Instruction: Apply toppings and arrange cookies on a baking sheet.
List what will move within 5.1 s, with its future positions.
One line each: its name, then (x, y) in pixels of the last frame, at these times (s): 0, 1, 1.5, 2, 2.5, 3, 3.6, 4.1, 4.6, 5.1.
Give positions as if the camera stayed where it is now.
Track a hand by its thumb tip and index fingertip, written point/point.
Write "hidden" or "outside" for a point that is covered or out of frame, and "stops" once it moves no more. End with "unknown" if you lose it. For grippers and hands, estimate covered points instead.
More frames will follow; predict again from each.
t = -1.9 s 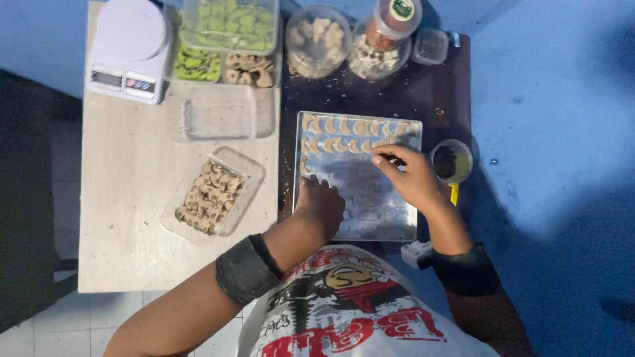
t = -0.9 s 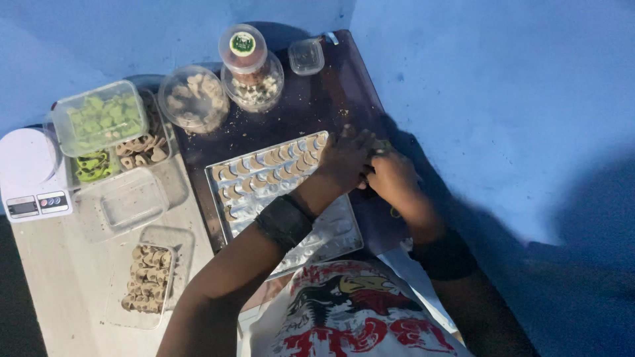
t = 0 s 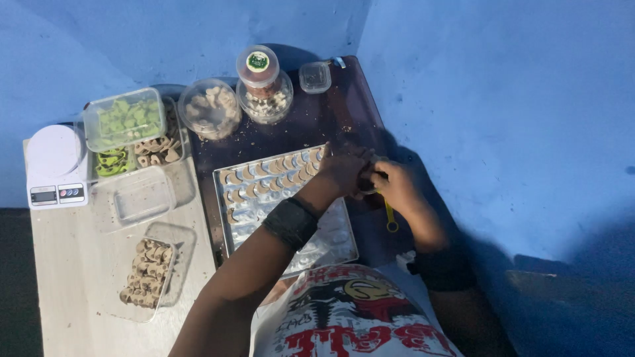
left hand: (358, 202)/(371, 150) (352, 199)/(355, 139) (278, 263)/(265, 221) (246, 288)/(225, 255) (241, 293)/(228, 259) (241, 291)/(227, 264) (241, 290)/(229, 265) (243, 288)/(229, 259) (242, 288)/(231, 264) (253, 288)/(237, 247)
right hand: (372, 178)/(371, 171) (364, 171)/(365, 164) (293, 210)/(288, 204) (229, 230)/(227, 227) (227, 232)/(227, 228) (234, 227)/(238, 221) (230, 226)/(237, 222) (228, 225)/(235, 220) (227, 226)/(234, 220) (264, 208)/(261, 201)

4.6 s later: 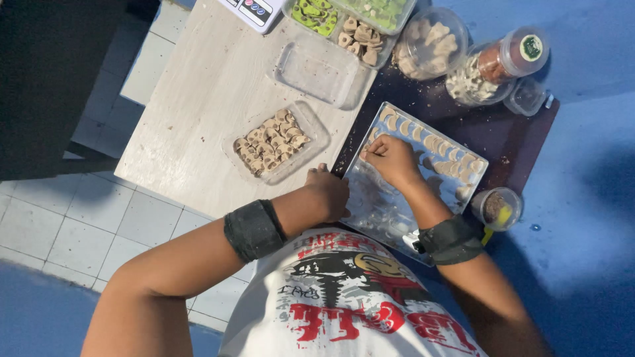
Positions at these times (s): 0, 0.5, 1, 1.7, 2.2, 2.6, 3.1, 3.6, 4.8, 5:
yellow plastic spatula: (495, 224) (495, 224) (495, 224) (502, 236) (510, 213) (424, 192) (401, 183) (397, 174) (293, 163) (295, 165)
tan crescent cookie: (364, 154) (364, 154) (364, 154) (364, 154) (364, 154) (364, 154) (364, 154) (369, 156) (284, 139) hidden
left hand: (348, 218)/(341, 187) (364, 227)/(369, 182) (446, 273)/(448, 253) (455, 280)/(463, 262) (454, 270)/(458, 250) (384, 220)/(370, 208) (350, 213)/(349, 170) (348, 214)/(348, 169) (304, 188)/(296, 147) (310, 187)/(296, 145)
right hand: (363, 155)/(372, 154) (444, 177)/(443, 168) (529, 243)/(532, 239) (472, 257)/(490, 250) (516, 238)/(512, 230) (427, 202)/(426, 193) (408, 195)/(407, 186) (406, 188)/(406, 182) (319, 190)/(310, 187) (318, 188)/(317, 185)

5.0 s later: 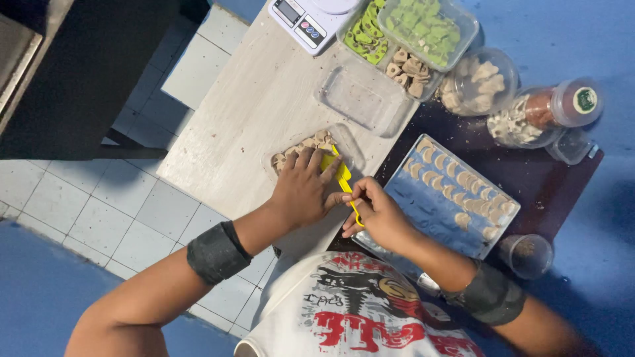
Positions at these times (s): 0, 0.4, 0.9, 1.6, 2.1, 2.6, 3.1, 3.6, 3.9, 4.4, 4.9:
yellow plastic spatula: (343, 179) (347, 189) (394, 196) (557, 271) (509, 271) (528, 275) stops
left hand: (348, 199)/(338, 157) (349, 193)/(327, 154) (368, 200)/(354, 152) (515, 305)/(541, 282) (483, 310)/(487, 299) (512, 261)/(577, 238) (509, 242)/(560, 233) (495, 242)/(546, 227) (508, 242)/(553, 228) (520, 243)/(556, 227) (517, 238)/(552, 223)
right hand: (354, 200)/(353, 196) (360, 201)/(361, 199) (422, 225)/(413, 215) (535, 296)/(546, 284) (496, 292)/(502, 282) (542, 271)/(545, 267) (535, 245)/(538, 236) (538, 249)/(540, 243) (551, 252)/(562, 245) (556, 251)/(559, 242) (556, 254)/(555, 243)

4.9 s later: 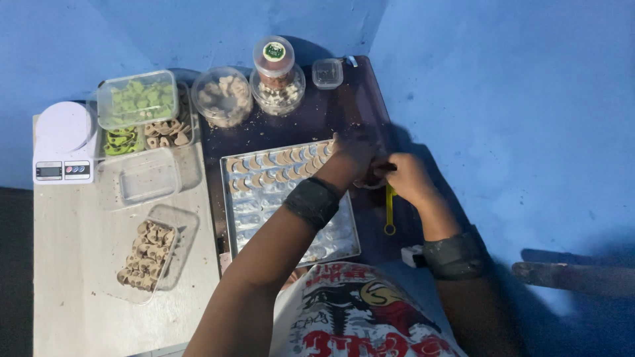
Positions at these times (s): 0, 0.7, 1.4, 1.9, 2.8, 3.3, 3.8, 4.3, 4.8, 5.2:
left hand: (360, 181)/(374, 147) (335, 162)/(333, 142) (299, 227)/(296, 213) (292, 223)/(293, 209) (301, 244)/(308, 235) (301, 235)/(305, 226) (303, 239)/(305, 228) (300, 230)/(298, 216) (306, 238)/(313, 213) (327, 184)/(336, 169)
right hand: (382, 171)/(376, 163) (367, 170)/(368, 163) (318, 199)/(308, 187) (318, 206)/(319, 191) (307, 200)/(307, 193) (310, 199)/(313, 193) (312, 196)/(314, 191) (311, 197)/(314, 191) (320, 195)/(319, 185) (356, 167)/(354, 156)

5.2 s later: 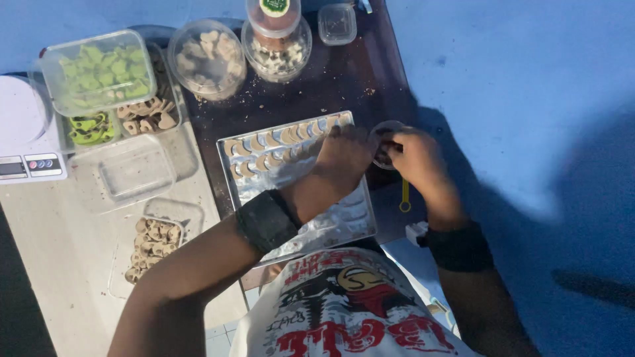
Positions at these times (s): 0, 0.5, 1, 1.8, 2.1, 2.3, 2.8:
left hand: (356, 169)/(365, 150) (372, 171)/(389, 118) (378, 173)/(392, 121) (386, 170)/(394, 112) (386, 174)/(397, 116) (388, 166)/(400, 110) (328, 221)/(319, 201)
right hand: (388, 147)/(386, 135) (390, 149)/(393, 143) (393, 143)/(395, 140) (391, 149)/(394, 145) (398, 150)/(398, 139) (398, 150)/(398, 143) (350, 191)/(350, 184)

